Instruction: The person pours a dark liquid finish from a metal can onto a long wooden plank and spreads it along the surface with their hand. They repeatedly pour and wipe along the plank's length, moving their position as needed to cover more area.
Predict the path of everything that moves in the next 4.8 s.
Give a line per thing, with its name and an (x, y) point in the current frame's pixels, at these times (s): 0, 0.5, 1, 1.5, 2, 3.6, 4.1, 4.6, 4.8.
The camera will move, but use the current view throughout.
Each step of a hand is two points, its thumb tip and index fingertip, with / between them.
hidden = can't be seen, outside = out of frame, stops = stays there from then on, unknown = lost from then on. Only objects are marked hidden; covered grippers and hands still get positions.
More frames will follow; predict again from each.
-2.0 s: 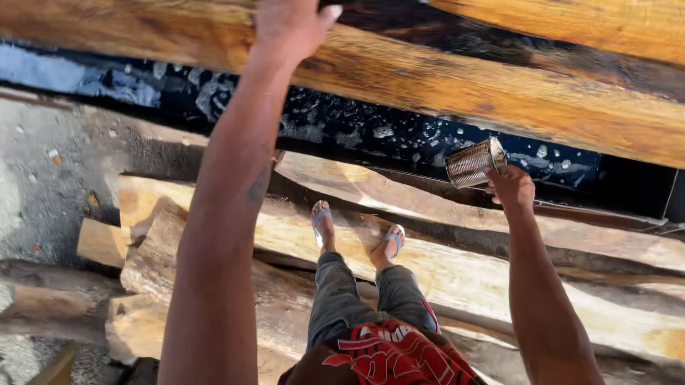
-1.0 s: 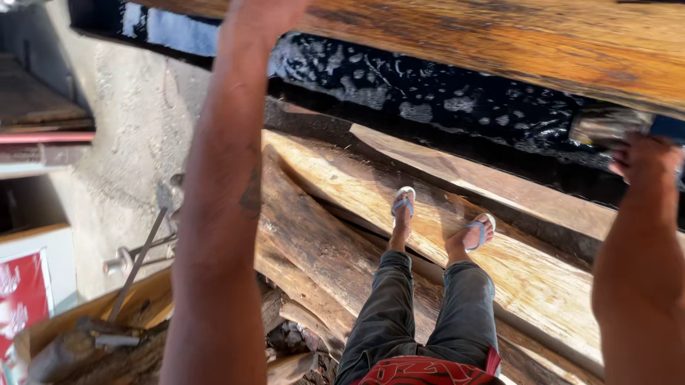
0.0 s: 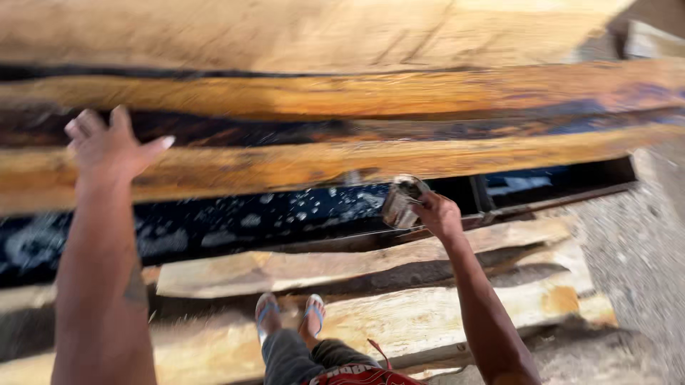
metal can: (404, 202) (442, 155) (447, 152) (447, 151) (447, 151) (390, 122) (407, 119) (382, 141) (402, 178)
left hand: (173, 143)/(122, 107) (188, 133)/(129, 97) stops
right hand: (412, 206)/(421, 200) (438, 161)/(450, 143) (442, 159)/(452, 142) (442, 157)/(452, 138) (434, 158)/(440, 134) (393, 147)/(395, 127) (392, 137)/(383, 129) (389, 156)/(398, 145) (409, 188)/(419, 191)

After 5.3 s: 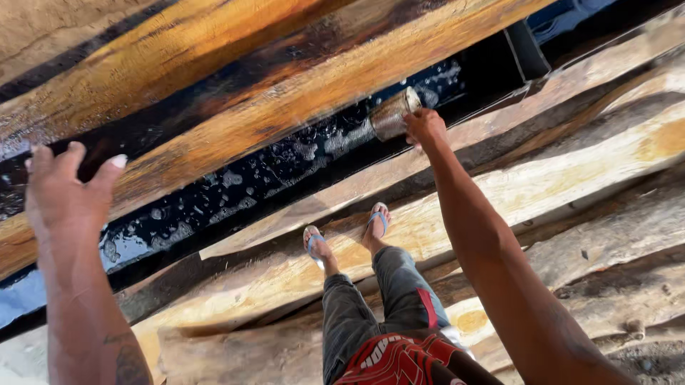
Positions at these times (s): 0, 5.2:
metal can: (395, 114) (356, 205)
right hand: (400, 112)/(404, 122) (353, 217)/(355, 209)

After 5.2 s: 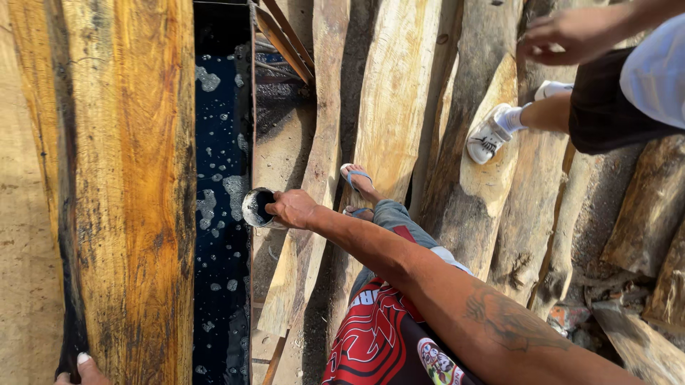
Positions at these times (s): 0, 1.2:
metal can: (262, 209) outside
right hand: (270, 217)/(266, 211) outside

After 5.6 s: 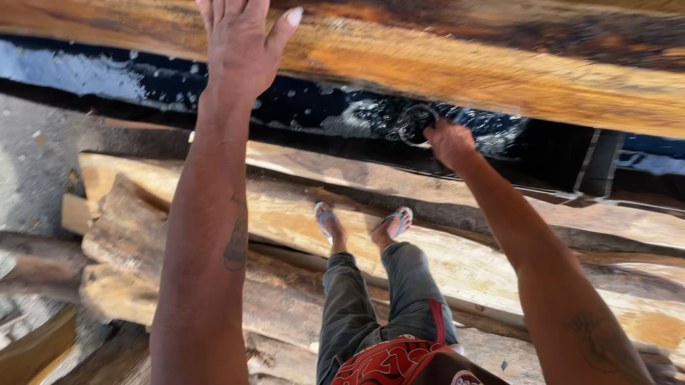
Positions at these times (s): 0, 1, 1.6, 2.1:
metal can: (417, 125) outside (646, 82) (529, 56)
left hand: (297, 19)/outside outside outside outside
right hand: (430, 137)/(427, 134) outside (636, 92)/(681, 58) (515, 68)/(548, 35)

